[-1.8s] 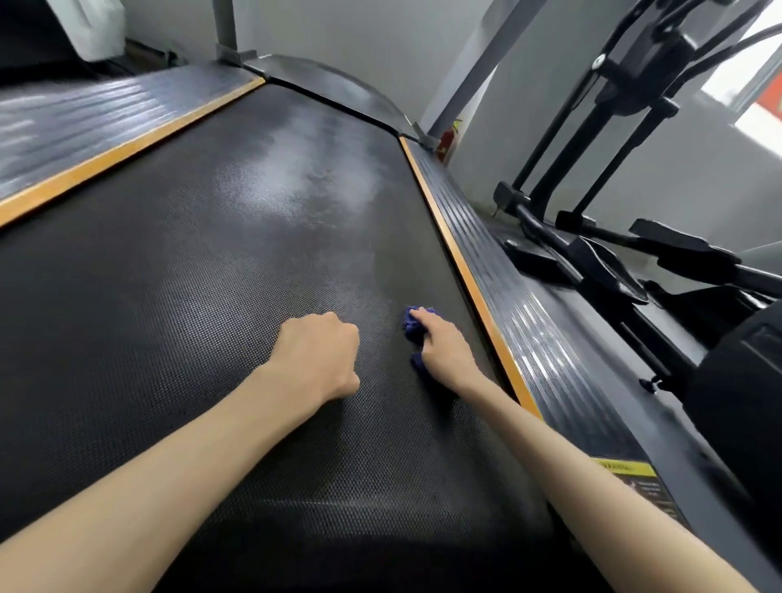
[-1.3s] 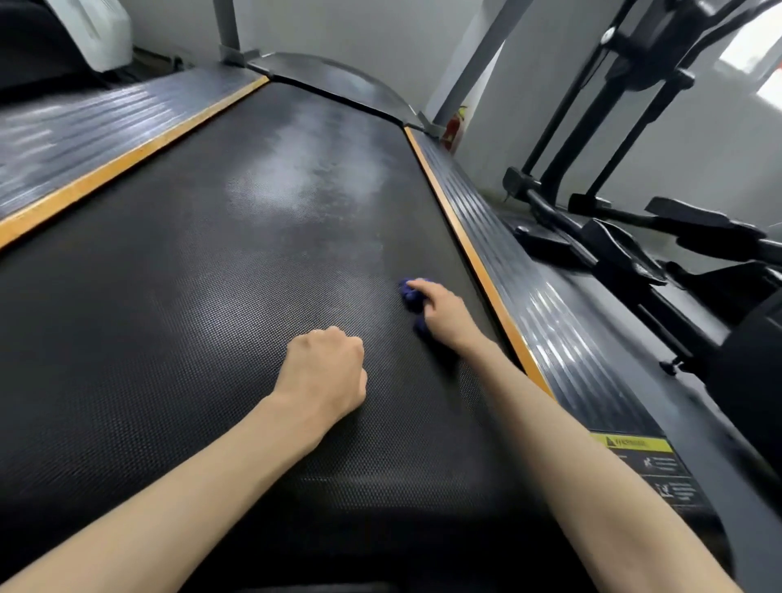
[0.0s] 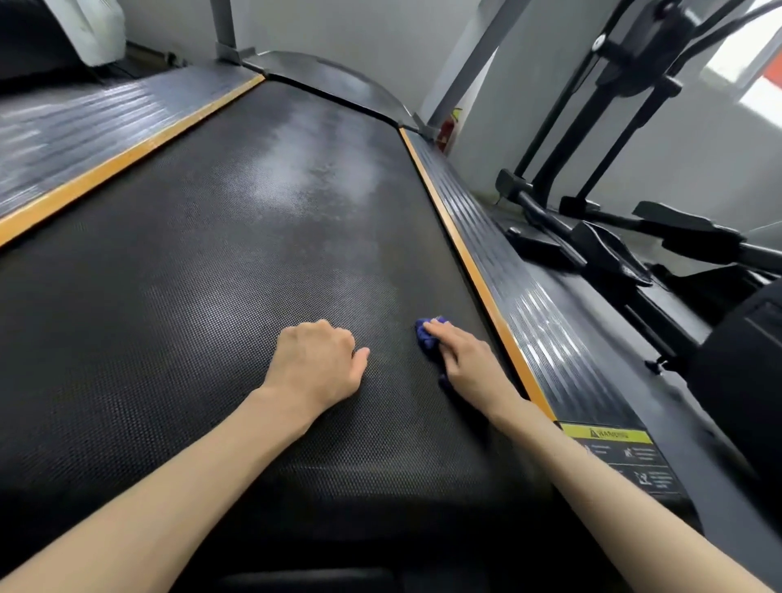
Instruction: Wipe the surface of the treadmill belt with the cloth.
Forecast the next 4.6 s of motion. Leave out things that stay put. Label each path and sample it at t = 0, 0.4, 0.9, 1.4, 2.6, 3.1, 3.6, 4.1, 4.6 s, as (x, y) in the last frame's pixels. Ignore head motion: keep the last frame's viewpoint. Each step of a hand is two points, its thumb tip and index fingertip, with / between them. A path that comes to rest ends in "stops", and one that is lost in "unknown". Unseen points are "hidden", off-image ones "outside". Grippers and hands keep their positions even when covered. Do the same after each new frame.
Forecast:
blue cloth: (429, 334) (396, 313) (461, 357) (445, 334) (400, 377) (405, 387) (340, 385) (277, 363) (318, 362)
left hand: (371, 341)/(346, 339) (353, 346)/(350, 333) (350, 345)/(345, 336) (348, 348)/(346, 335) (283, 363)/(312, 361) (283, 363)/(313, 363) (290, 372)/(314, 365) (182, 385)/(226, 376) (114, 373)/(164, 363)
right hand: (441, 344)/(425, 323) (414, 322)/(393, 302) (469, 371)/(456, 342) (449, 339)/(444, 319) (415, 398)/(404, 351) (424, 408)/(410, 361) (359, 413)/(346, 359) (282, 387)/(284, 337) (323, 386)/(330, 362)

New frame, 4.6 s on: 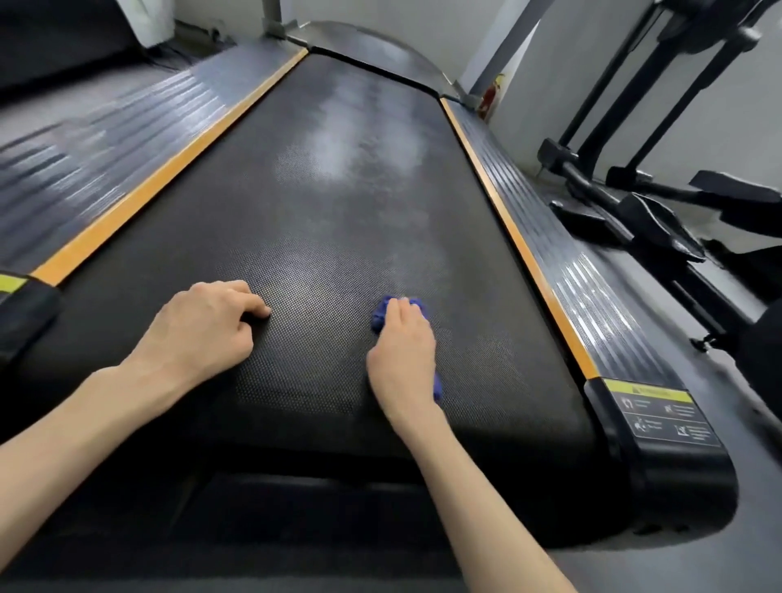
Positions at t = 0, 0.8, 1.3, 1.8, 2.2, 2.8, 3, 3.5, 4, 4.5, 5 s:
blue cloth: (386, 315) (305, 302) (361, 299) (509, 349) (255, 327) (367, 329) (452, 347) (374, 336) (335, 332) (462, 344) (423, 282)
left hand: (236, 314)/(267, 310) (238, 314)/(268, 311) (244, 319)/(270, 312) (204, 314)/(251, 315) (92, 341)/(146, 358) (41, 346)/(87, 357) (114, 351)/(161, 356) (134, 352)/(167, 358) (268, 353)/(302, 366) (298, 334)/(306, 352) (404, 271)/(399, 293)
right hand: (392, 335)/(395, 317) (314, 322)/(310, 279) (373, 315)/(368, 290) (513, 360)/(515, 348) (239, 350)/(252, 324) (382, 352)/(376, 316) (460, 366)/(458, 350) (388, 364)/(381, 332) (347, 347)/(340, 321) (474, 363)/(468, 330) (433, 289)/(430, 248)

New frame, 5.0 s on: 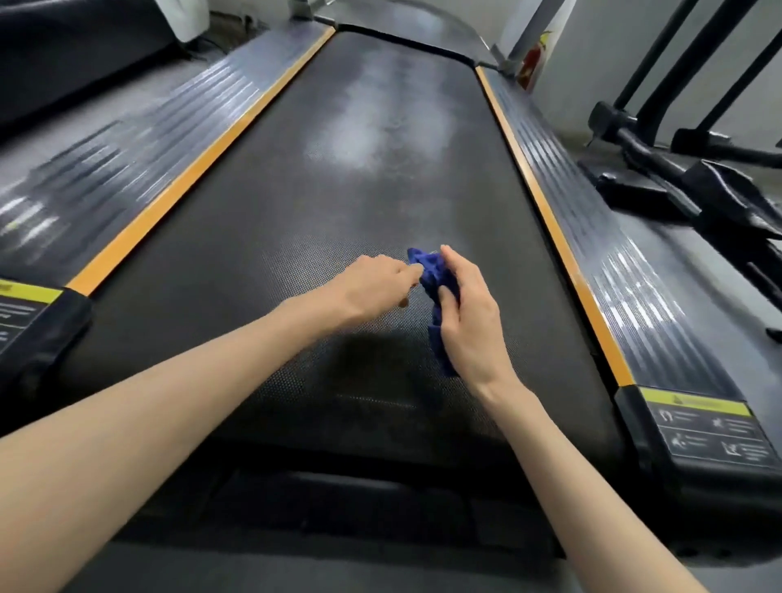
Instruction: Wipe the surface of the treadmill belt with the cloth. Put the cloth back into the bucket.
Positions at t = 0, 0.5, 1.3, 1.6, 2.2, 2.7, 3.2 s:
blue cloth: (435, 284) (413, 232) hidden hidden hidden hidden hidden
left hand: (414, 273)/(411, 294) (388, 188)/(409, 195) unknown
right hand: (445, 291)/(442, 248) (409, 224)/(409, 243) unknown

